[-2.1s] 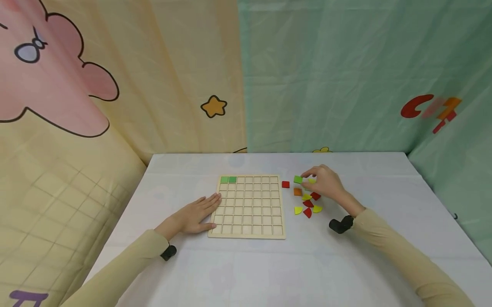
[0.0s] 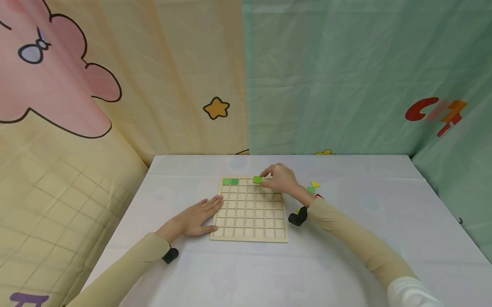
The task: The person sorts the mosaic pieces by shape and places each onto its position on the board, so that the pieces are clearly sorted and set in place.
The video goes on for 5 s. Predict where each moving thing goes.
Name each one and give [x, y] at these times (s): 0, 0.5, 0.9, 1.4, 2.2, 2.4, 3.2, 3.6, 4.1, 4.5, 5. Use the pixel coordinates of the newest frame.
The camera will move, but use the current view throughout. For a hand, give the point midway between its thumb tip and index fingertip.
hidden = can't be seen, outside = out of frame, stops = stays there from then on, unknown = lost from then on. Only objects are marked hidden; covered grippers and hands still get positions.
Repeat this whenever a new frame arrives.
lime green square tile: [258, 180] [251, 180] [248, 180] [244, 180] stops
right hand: [258, 181] [252, 181] [248, 181] [244, 181] [243, 182] [243, 182] [249, 180] [259, 179] [275, 181] [292, 179] [307, 183]

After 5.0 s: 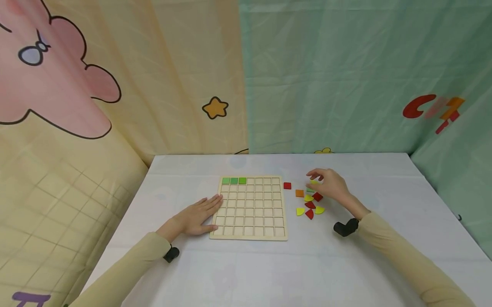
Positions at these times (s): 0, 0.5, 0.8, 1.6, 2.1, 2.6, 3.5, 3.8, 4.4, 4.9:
pale green square tile: [310, 190] [310, 190] [310, 190] [310, 188] [310, 188] [310, 188] [305, 183] [301, 182] [288, 179] [278, 179]
right hand: [306, 181] [314, 187] [315, 190] [313, 189] [312, 190] [313, 190] [308, 186] [303, 184] [290, 181] [279, 181]

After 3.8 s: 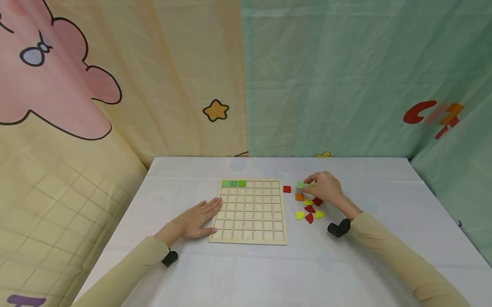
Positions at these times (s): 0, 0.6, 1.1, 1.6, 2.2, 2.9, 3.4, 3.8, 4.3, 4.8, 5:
pale green square tile: [301, 185] [288, 182] [277, 182] [269, 182] [259, 182] [252, 183] stops
right hand: [303, 187] [290, 185] [279, 184] [271, 184] [260, 184] [252, 184] [251, 185] [250, 185] [252, 184] [259, 180] [263, 179]

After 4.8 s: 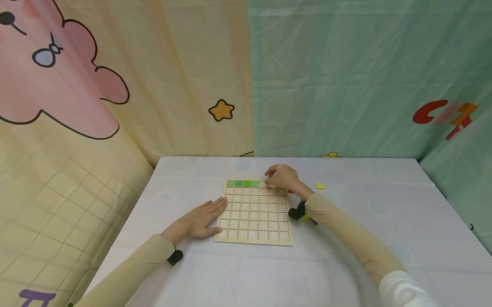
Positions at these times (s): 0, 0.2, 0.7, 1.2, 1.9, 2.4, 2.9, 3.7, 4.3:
right hand: [264, 180] [268, 179] [280, 180] [288, 182] [294, 190] stops

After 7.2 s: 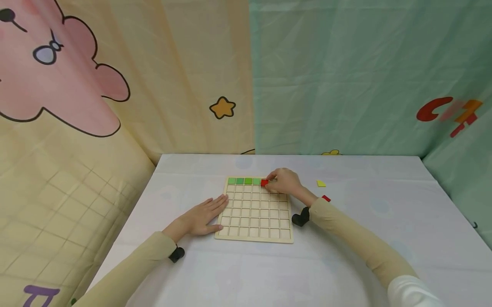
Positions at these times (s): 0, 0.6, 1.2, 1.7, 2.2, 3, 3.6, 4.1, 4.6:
right hand: [265, 184] [265, 181] [265, 182] [265, 182] [265, 182] [277, 179] [293, 179] [306, 181] [317, 187]

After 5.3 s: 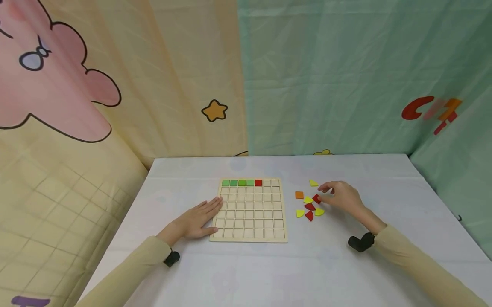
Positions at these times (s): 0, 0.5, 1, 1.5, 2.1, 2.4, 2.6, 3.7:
red square tile: [317, 199] [317, 199] [317, 198] [317, 198] [317, 197] [317, 197] [316, 197] [307, 193]

